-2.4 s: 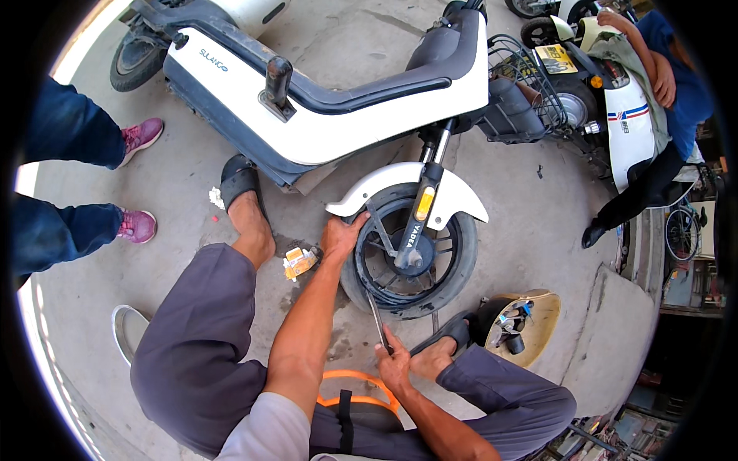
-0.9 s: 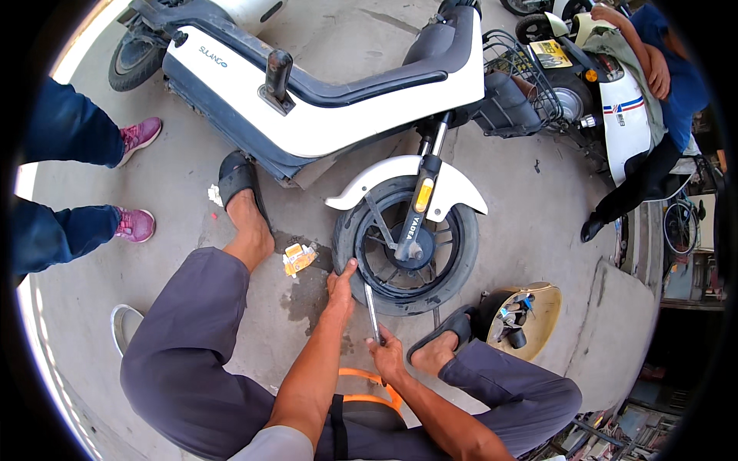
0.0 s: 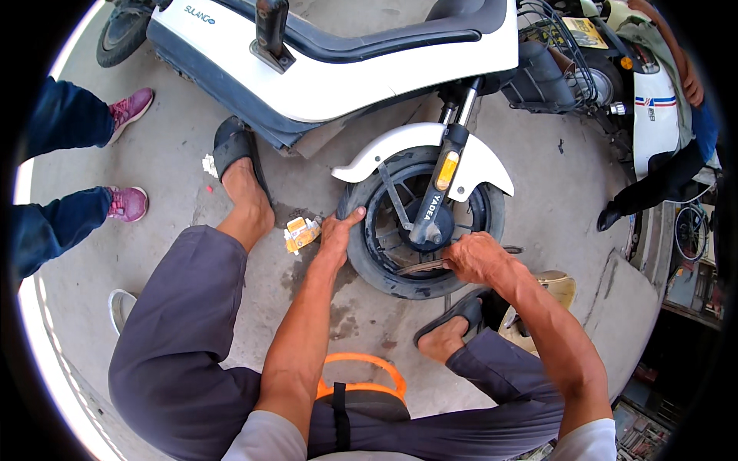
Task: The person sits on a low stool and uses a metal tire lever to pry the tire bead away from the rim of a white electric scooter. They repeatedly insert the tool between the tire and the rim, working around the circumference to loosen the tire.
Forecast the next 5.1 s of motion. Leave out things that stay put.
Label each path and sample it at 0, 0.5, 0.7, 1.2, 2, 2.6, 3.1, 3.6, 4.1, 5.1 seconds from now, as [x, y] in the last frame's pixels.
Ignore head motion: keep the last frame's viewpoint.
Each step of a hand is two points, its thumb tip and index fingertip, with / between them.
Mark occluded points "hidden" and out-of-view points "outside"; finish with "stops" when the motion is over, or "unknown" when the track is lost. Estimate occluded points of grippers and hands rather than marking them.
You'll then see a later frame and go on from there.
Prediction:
metal tire lever: [457, 262] [454, 259] [440, 289] [388, 310] [409, 310] [453, 268] [464, 340] [467, 258] [456, 269] [402, 316]
left hand: [364, 208]/[352, 208] [368, 208]/[359, 204] [366, 210]/[353, 207] [364, 208]/[355, 206] [371, 221]/[357, 211] [356, 223]/[345, 230] [361, 210]/[348, 218] [359, 210]/[348, 217] [362, 208]/[354, 216] [363, 215]/[352, 223]
right hand: [450, 264]/[453, 263] [450, 265]/[447, 267] [431, 295]/[431, 285] [381, 355]/[397, 319] [414, 338]/[422, 308] [482, 289]/[480, 280] [463, 328]/[459, 325] [467, 263]/[468, 260] [456, 274]/[461, 270] [393, 344]/[409, 324]

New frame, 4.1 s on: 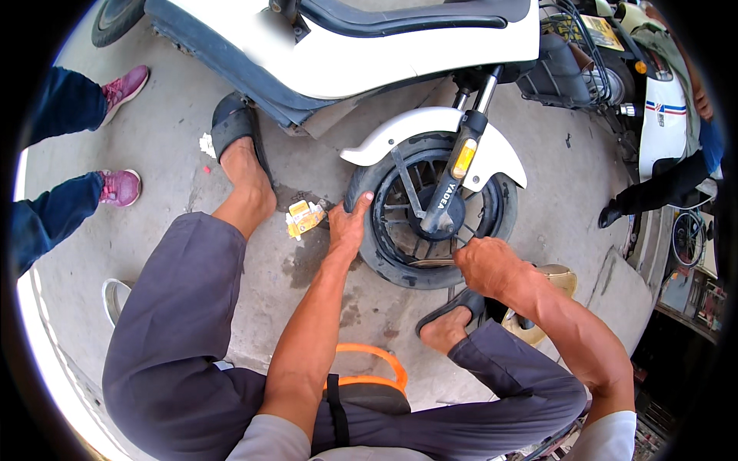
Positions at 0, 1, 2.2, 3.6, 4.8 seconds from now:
metal tire lever: [467, 262] [407, 306] [414, 308] [459, 245] [460, 273]
left hand: [372, 193]/[362, 201] [372, 201]/[359, 207] [381, 191]/[361, 180] [381, 194]/[368, 196] [382, 184]/[362, 190]
right hand: [467, 267]/[472, 262] [397, 334]/[414, 314] [405, 339]/[406, 325] [482, 240]/[490, 237] [477, 293]/[471, 280]

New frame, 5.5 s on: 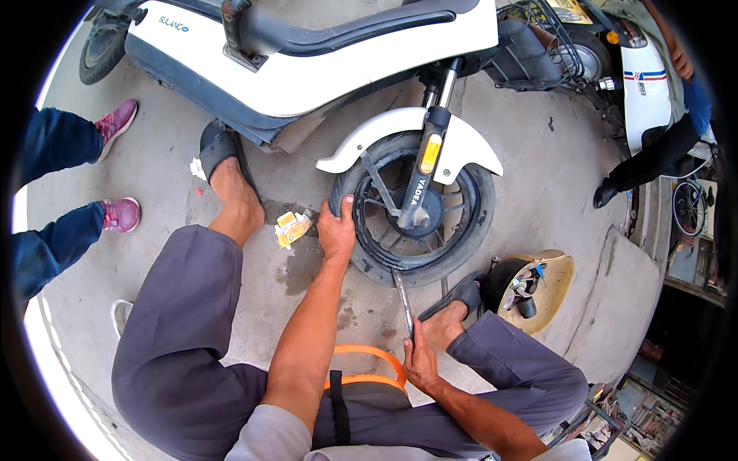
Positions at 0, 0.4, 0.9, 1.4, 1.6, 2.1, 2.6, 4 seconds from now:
metal tire lever: [406, 307] [415, 303] [408, 303] [383, 297] [398, 292] [445, 247] [436, 241] [442, 253]
left hand: [355, 200]/[342, 207] [354, 197]/[333, 196] [359, 185]/[348, 176] [347, 218]/[346, 226] [346, 210]/[342, 218] [350, 198]/[342, 212] stops
right hand: [408, 342]/[416, 322] [414, 330]/[415, 325] [407, 330]/[407, 325] [377, 329]/[380, 328] [409, 314]/[413, 313] [470, 240]/[482, 239] [455, 234]/[471, 231] [453, 258]/[457, 253]

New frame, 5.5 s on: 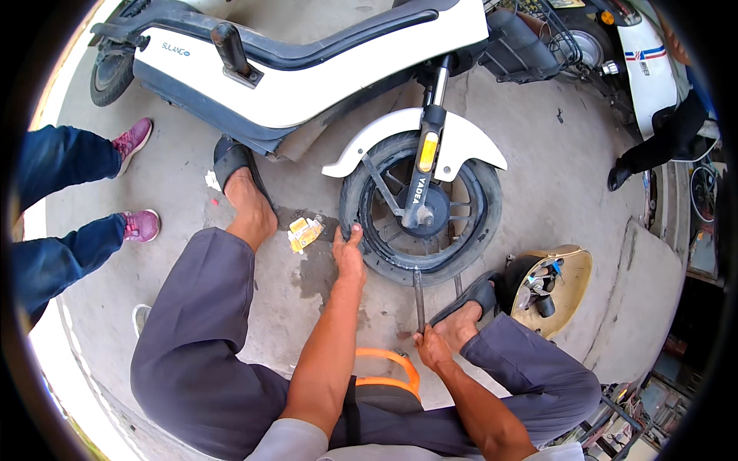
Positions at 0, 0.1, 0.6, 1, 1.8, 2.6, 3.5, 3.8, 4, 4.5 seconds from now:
metal tire lever: [420, 304] [408, 301] [405, 300] [400, 283] [453, 322] [441, 272] [442, 249] [436, 248] [433, 248] [437, 276]
left hand: [358, 224]/[347, 220] [358, 205]/[349, 200] [357, 230]/[354, 236] [360, 195]/[346, 205] [355, 203]/[349, 213] [358, 205]/[350, 213] [359, 208]/[350, 214] [358, 208]/[350, 214] [361, 208]/[351, 214] [360, 215]/[356, 219]
right hand: [415, 336]/[423, 337] [405, 333]/[414, 333] [405, 329]/[415, 328] [429, 310]/[428, 304] [458, 323]/[441, 307] [470, 288]/[473, 283] [462, 245]/[464, 243] [454, 243]/[457, 243] [449, 244]/[450, 244] [436, 277]/[432, 275]

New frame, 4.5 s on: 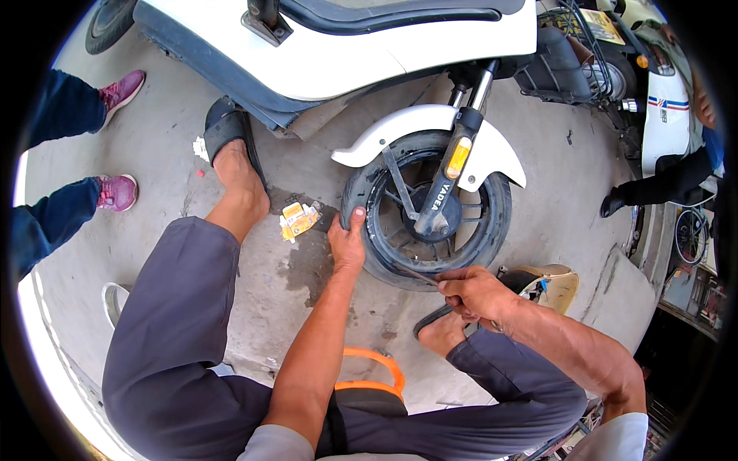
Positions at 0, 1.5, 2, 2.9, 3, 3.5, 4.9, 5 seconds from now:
metal tire lever: [441, 285] [383, 335] stops
scooter front wheel with black tire: [427, 211] [422, 207] [410, 206] [398, 205] [410, 209] stops
left hand: [362, 207]/[353, 209] [412, 275]/[412, 241] [414, 280]/[413, 245] [350, 210]/[334, 206] [351, 208]/[336, 206] [357, 212]/[339, 214] [341, 189]/[334, 196] [341, 202]/[332, 203]
right hand: [440, 287]/[433, 283] [475, 266]/[450, 259] [474, 261]/[446, 263] [453, 268]/[429, 265] [453, 270]/[432, 267] [451, 271]/[439, 269] [480, 256]/[453, 259] [487, 248]/[464, 252]

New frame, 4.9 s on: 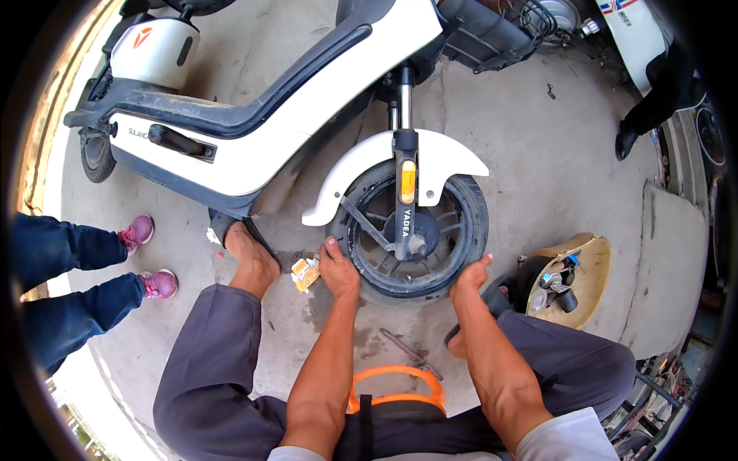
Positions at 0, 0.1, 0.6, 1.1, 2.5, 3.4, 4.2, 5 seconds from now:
metal tire lever: [412, 354] [412, 354] [412, 354] [412, 354] [412, 354] [410, 309] [415, 275] [412, 275]
left hand: [331, 238]/[333, 242] [334, 248]/[334, 249] [316, 232]/[332, 249] [322, 227]/[335, 242] [323, 205]/[322, 212] [354, 253]/[345, 251] [368, 266]/[338, 257] [367, 270]/[341, 257]
right hand: [493, 253]/[472, 263] [496, 243]/[479, 252] [498, 228]/[484, 236] [502, 222]/[485, 237] [428, 323]/[435, 315] [422, 323]/[423, 318] [434, 275]/[442, 275] [428, 275]/[438, 275]

